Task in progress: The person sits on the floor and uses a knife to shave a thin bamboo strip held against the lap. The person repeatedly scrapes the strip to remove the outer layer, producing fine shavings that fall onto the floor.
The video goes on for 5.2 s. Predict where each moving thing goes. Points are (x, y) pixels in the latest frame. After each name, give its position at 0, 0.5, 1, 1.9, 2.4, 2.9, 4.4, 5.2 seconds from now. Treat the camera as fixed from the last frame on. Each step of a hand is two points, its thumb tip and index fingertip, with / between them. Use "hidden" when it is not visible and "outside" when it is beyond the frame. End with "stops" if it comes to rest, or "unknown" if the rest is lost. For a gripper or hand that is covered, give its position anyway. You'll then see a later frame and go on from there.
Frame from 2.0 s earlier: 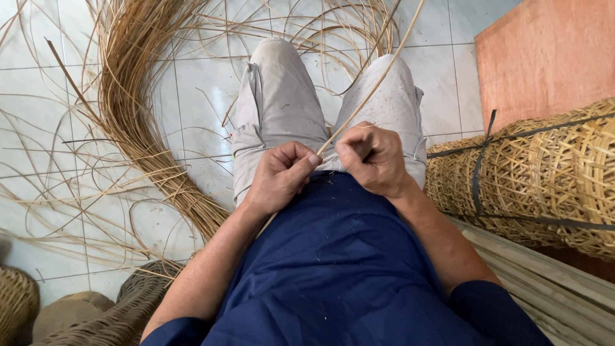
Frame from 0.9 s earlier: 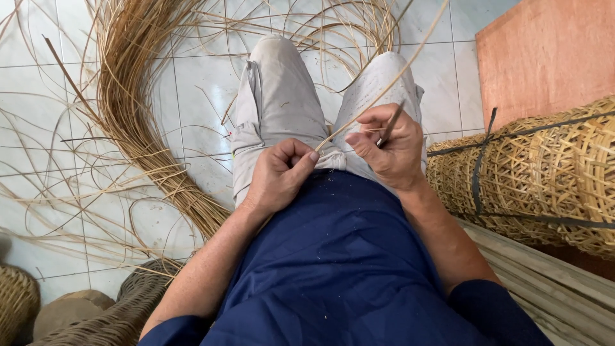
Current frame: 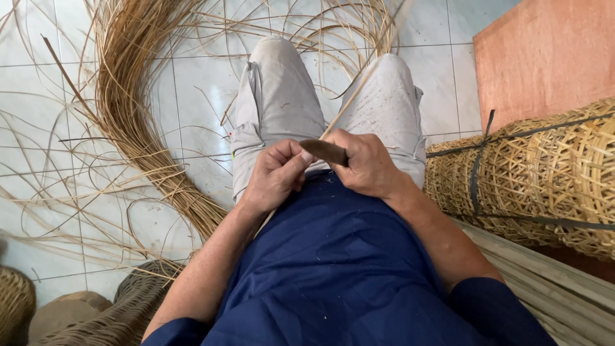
thin bamboo strip: (352, 98) (296, 85) (350, 85) (377, 95) (380, 97) (338, 106) (368, 107) (370, 95)
black-handled knife: (332, 153) (316, 186) (375, 132) (332, 153) (325, 165) (363, 150) (389, 130) (453, 79)
left hand: (309, 155)/(309, 161) (286, 131)/(292, 135) (304, 143)/(304, 146) (306, 170)/(308, 176) (302, 173)/(303, 178) (293, 163)/(294, 169) (294, 192)/(294, 201) (276, 195)/(276, 205)
right hand: (320, 146)/(330, 154) (314, 184)/(315, 179) (381, 135)/(359, 121) (338, 168)/(320, 136) (333, 181)/(309, 148) (362, 165)/(342, 123) (376, 126)/(367, 89) (455, 63)/(449, 31)

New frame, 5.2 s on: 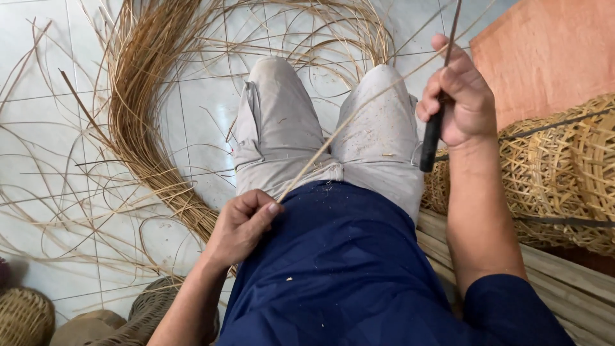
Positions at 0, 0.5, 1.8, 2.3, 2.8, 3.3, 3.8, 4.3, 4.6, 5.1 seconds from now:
thin bamboo strip: (363, 106) (376, 111) (356, 104) (342, 101) (353, 105) (360, 106) (356, 113) (341, 102) (391, 100) (353, 112)
black-handled knife: (442, 86) (388, 130) (350, 129) (328, 153) (355, 145) (332, 165) (397, 128) (415, 131) (361, 149) (381, 126)
left hand: (277, 206)/(278, 216) (301, 182)/(303, 190) (283, 223)/(281, 230) (313, 175)/(314, 174) (301, 192)/(303, 192) (301, 191)/(305, 193) (292, 207)/(296, 208) (280, 201)/(282, 203) (323, 174)/(327, 176) (279, 183)/(279, 189)
right hand: (442, 71)/(435, 41) (382, 131)/(368, 100) (350, 140)/(341, 112) (328, 166)/(323, 154) (353, 151)/(344, 127) (338, 180)/(319, 150) (389, 128)/(375, 95) (410, 113)/(399, 78) (356, 155)/(345, 134) (369, 118)/(350, 88)

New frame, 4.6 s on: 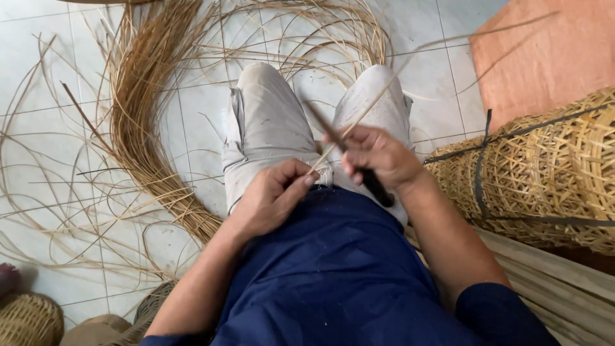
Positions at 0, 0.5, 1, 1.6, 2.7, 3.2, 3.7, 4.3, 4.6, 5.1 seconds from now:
thin bamboo strip: (375, 102) (339, 115) (345, 121) (327, 119) (360, 120) (362, 113) (356, 119) (359, 124) (335, 116) (353, 116)
black-handled knife: (348, 152) (365, 129) (354, 125) (355, 153) (363, 150) (440, 94) (380, 126) (412, 113) (334, 173) (345, 163)
left hand: (310, 179)/(314, 181) (268, 189)/(268, 195) (290, 194)/(290, 199) (273, 188)/(273, 192) (277, 197)/(278, 203) (258, 211)/(257, 221) (290, 179)/(291, 184) (275, 206)/(274, 216) (285, 183)/(286, 189) (295, 188)/(294, 195)
right hand: (344, 158)/(331, 138) (352, 121)/(334, 91) (355, 139)/(342, 112) (348, 161)/(331, 137) (357, 149)/(340, 117) (442, 65)/(430, 39) (377, 125)/(366, 103) (409, 93)/(400, 67) (333, 183)/(315, 150) (342, 165)/(327, 143)

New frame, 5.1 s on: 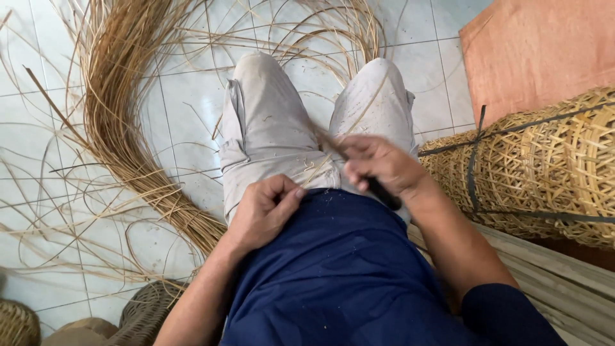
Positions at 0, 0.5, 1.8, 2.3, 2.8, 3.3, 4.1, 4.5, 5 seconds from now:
thin bamboo strip: (362, 115) (371, 123) (364, 123) (369, 112) (376, 105) (368, 114) (363, 124) (366, 117) (345, 122)
black-handled knife: (351, 163) (332, 173) (388, 136) (352, 160) (368, 148) (341, 163) (372, 136) (382, 138) (382, 136)
left hand: (301, 191)/(300, 198) (309, 184)/(307, 191) (287, 205)/(287, 215) (307, 186)/(307, 193) (298, 196)/(297, 201) (297, 198)/(297, 206) (298, 197)/(297, 205) (275, 213)/(274, 222) (261, 223)/(260, 234)
right hand: (348, 166)/(332, 143) (335, 185)/(314, 161) (381, 137)/(366, 107) (345, 163)/(327, 146) (363, 154)/(346, 130) (344, 175)/(328, 157) (372, 142)/(359, 120) (377, 136)/(357, 108) (366, 145)/(360, 111)

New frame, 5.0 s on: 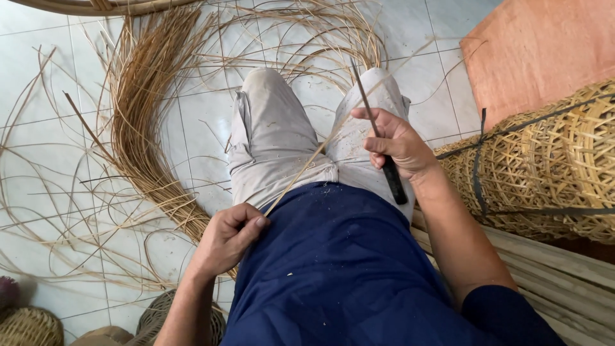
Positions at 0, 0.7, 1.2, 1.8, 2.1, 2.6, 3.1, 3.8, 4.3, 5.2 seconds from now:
thin bamboo strip: (341, 123) (345, 137) (345, 134) (344, 132) (340, 131) (340, 137) (342, 136) (340, 131) (339, 124) (353, 121)
black-handled knife: (378, 136) (377, 138) (380, 132) (404, 114) (369, 140) (369, 144) (368, 143) (348, 172) (414, 93) (350, 151)
left hand: (264, 219)/(264, 230) (268, 226)/(267, 235) (269, 228)/(268, 237) (264, 228)/(263, 236) (266, 227)/(266, 237) (268, 226)/(267, 235) (265, 227)/(266, 235) (268, 222)/(268, 231) (248, 230)/(248, 241) (304, 181)/(306, 183)
right hand: (362, 144)/(356, 114) (358, 128)/(355, 119) (361, 124)/(352, 114) (390, 105)/(384, 114) (351, 137)/(340, 121) (349, 143)/(340, 129) (350, 135)/(348, 145) (339, 174)/(318, 152) (416, 75)/(410, 43) (349, 153)/(332, 136)

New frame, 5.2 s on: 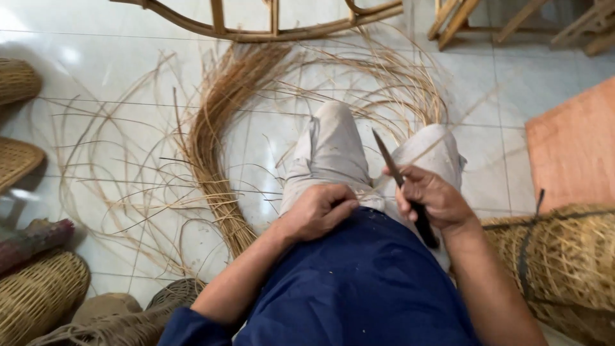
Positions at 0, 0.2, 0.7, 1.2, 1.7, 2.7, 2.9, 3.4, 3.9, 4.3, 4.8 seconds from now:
thin bamboo strip: (415, 161) (439, 156) (403, 163) (404, 160) (397, 166) (407, 165) (364, 195) (371, 187) (391, 167) (374, 169) (367, 193)
black-handled knife: (404, 187) (461, 173) (480, 161) (420, 169) (437, 170) (451, 171) (385, 195) (481, 152) (407, 180) (395, 195) (474, 154)
left hand: (356, 202)/(357, 204) (337, 214)/(339, 216) (312, 219)/(312, 223) (341, 205)/(341, 211) (333, 221)/(334, 227) (294, 233)/(297, 240) (312, 230)/(313, 237) (285, 235)/(283, 244) (356, 198)/(356, 203) (335, 203)/(336, 210) (309, 225)/(310, 232)
right hand: (402, 190)/(390, 170) (458, 166)/(455, 132) (482, 145)/(469, 124) (417, 172)/(408, 149) (428, 166)/(420, 138) (448, 150)/(440, 169) (387, 199)/(370, 187) (483, 136)/(470, 123) (406, 181)/(400, 158) (391, 189)/(376, 168) (478, 134)/(463, 107)

